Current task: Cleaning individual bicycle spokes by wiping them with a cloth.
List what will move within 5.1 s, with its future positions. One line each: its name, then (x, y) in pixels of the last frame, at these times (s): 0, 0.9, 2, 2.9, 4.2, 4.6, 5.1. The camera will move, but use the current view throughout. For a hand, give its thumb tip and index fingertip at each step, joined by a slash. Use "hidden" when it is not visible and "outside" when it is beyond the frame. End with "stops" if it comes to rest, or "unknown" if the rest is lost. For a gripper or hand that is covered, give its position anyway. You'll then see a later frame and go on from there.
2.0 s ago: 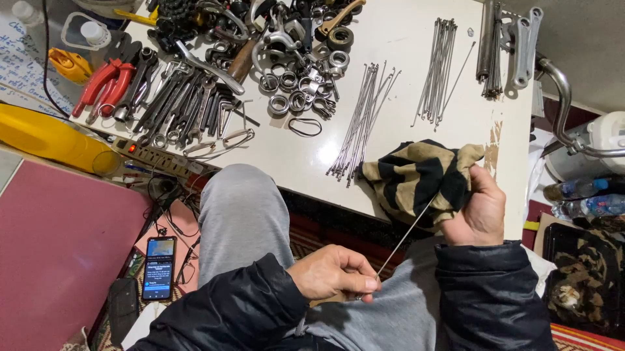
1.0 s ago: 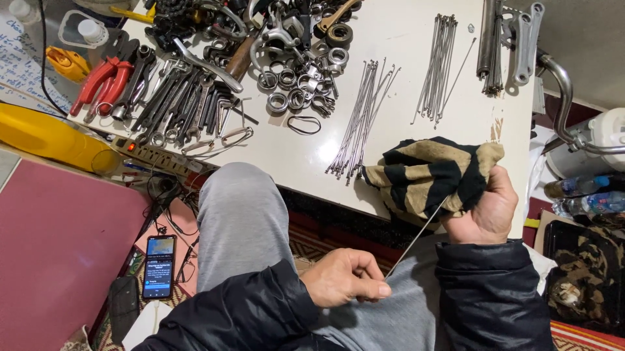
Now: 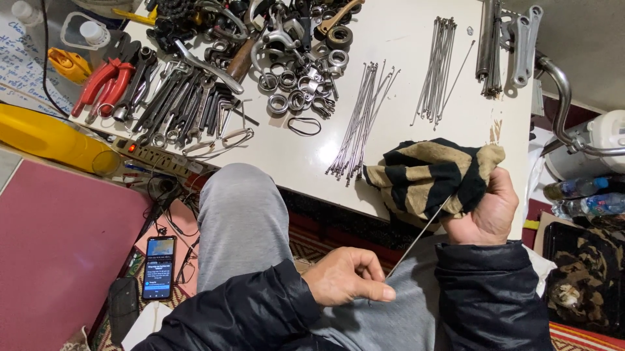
left hand: (390, 297)/(378, 290) (393, 292)/(406, 296) (395, 292)/(398, 296) (393, 287)/(404, 293) (392, 295)/(384, 289) (391, 294)/(392, 297) (395, 295)/(382, 288)

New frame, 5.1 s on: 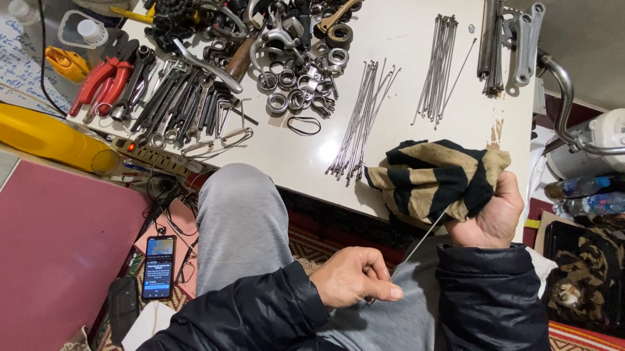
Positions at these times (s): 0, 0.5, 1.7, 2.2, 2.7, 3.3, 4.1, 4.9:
left hand: (396, 295)/(383, 288) (395, 295)/(397, 300) (391, 273)/(403, 284) (390, 269)/(399, 275) (391, 281)/(403, 288) (389, 278)/(401, 284) (390, 281)/(396, 287) (386, 276)/(398, 283)
right hand: (491, 167)/(477, 158) (491, 168)/(475, 158) (487, 167)/(474, 153) (481, 168)/(470, 158) (483, 172)/(476, 162) (482, 175)/(474, 157) (487, 170)/(466, 149) (479, 171)/(467, 156)

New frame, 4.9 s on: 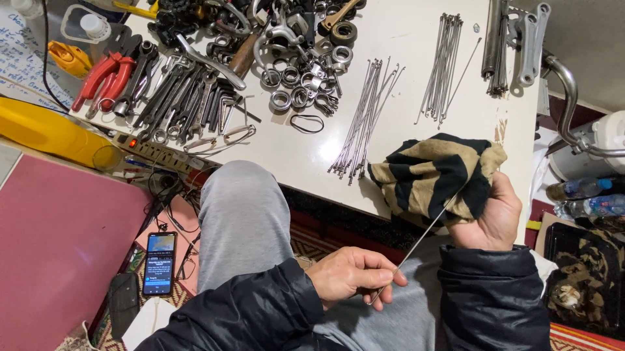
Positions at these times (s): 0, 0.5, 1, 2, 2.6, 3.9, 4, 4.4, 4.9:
black and tan striped cloth: (437, 177) (437, 181) (440, 181) (439, 182) (440, 182) (437, 184) (447, 183) (420, 178) (431, 177)
steel bicycle spoke: (430, 227) (430, 230) (432, 234) (433, 231) (430, 230) (429, 205) (424, 205) (422, 193) (427, 214)
left hand: (388, 277)/(400, 284) (394, 286)/(387, 282) (396, 292)/(390, 293) (397, 285)/(395, 291) (387, 287)/(387, 289) (379, 257)/(383, 259) (379, 256)/(381, 258) (383, 247)/(388, 248) (385, 264)/(390, 266)
right hand: (483, 172)/(472, 156) (488, 170)/(472, 154) (490, 172)/(476, 155) (491, 170)/(477, 154) (491, 171)/(477, 155) (495, 170)/(491, 170) (511, 171)/(506, 160) (449, 177)/(446, 167) (475, 164)/(458, 155)

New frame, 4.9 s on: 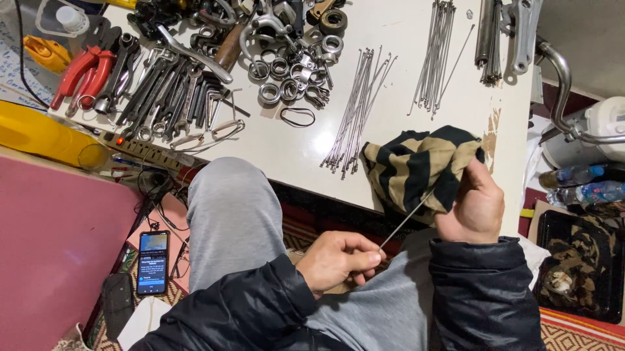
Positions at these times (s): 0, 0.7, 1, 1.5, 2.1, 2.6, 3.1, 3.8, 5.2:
black and tan striped cloth: (422, 170) (422, 169) (397, 176) (421, 172) (417, 176) (399, 164) (445, 166) (434, 161) (450, 167)
steel bicycle spoke: (418, 207) (418, 208) (405, 189) (418, 205) (415, 196) (389, 173) (387, 170) (435, 182) (438, 188)
left hand: (377, 258)/(382, 260) (371, 263)/(382, 269) (374, 246)/(369, 242) (372, 260)/(376, 264) (367, 252)/(371, 251) (359, 234)/(363, 236) (368, 215)/(370, 215) (386, 231)/(389, 229) (381, 238)/(383, 238)
right hand: (465, 156)/(448, 146) (469, 151)/(460, 151) (421, 174)/(411, 172) (470, 154)/(463, 162) (462, 167)/(454, 162) (388, 201)/(395, 163) (478, 142)/(498, 133) (480, 139)/(482, 130) (496, 140)/(495, 134)

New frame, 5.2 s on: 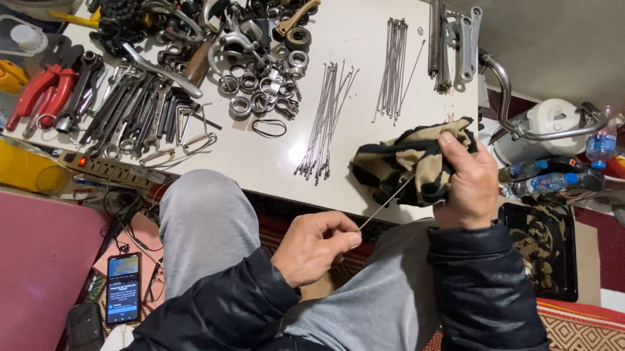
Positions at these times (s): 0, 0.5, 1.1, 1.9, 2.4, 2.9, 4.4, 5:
black and tan striped cloth: (412, 166) (382, 182) (366, 191) (394, 175) (365, 196) (380, 188) (388, 176) (429, 165)
steel bicycle spoke: (403, 186) (403, 166) (391, 166) (392, 195) (383, 176) (382, 188) (379, 224) (376, 169)
left hand: (355, 238)/(357, 238) (355, 221)/(364, 222) (348, 230)/(345, 231) (352, 248)/(360, 252) (345, 240)/(337, 241) (342, 248)/(353, 247) (349, 278)/(346, 284) (369, 212)/(361, 213)
right hand: (449, 139)/(448, 134) (402, 163)/(403, 154) (379, 178)/(374, 175) (417, 153)/(414, 144) (373, 184)/(369, 181) (392, 174)/(389, 166) (431, 158)/(423, 150) (479, 150)/(476, 150)

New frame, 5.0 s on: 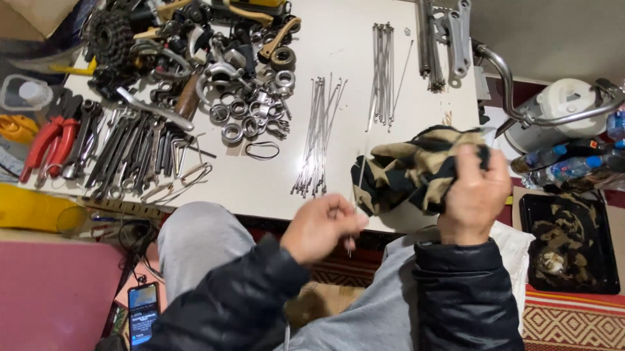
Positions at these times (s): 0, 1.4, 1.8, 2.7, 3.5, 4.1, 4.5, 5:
black and tan striped cloth: (418, 171) (396, 167) (392, 170) (396, 167) (423, 159) (400, 169) (388, 179) (450, 161)
steel bicycle spoke: (361, 180) (383, 74) (365, 83) hidden hidden hidden hidden hidden
bunch of steel bicycle spokes: (382, 74) (382, 74) (382, 74) (395, 61) (417, 58) stops
left hand: (362, 223)/(354, 225) (347, 130)/(332, 133) (389, 120)/(363, 122) (380, 103)/(373, 97) (356, 121)/(346, 109) (326, 161)/(313, 162) (317, 156)/(313, 170) (363, 185)/(360, 177)
right hand: (466, 150)/(464, 150) (375, 195)/(378, 190) (375, 199)/(378, 195) (376, 195)/(378, 190) (465, 147)/(453, 139) (404, 166)/(408, 171) (386, 188)/(406, 187) (510, 147)/(501, 153)

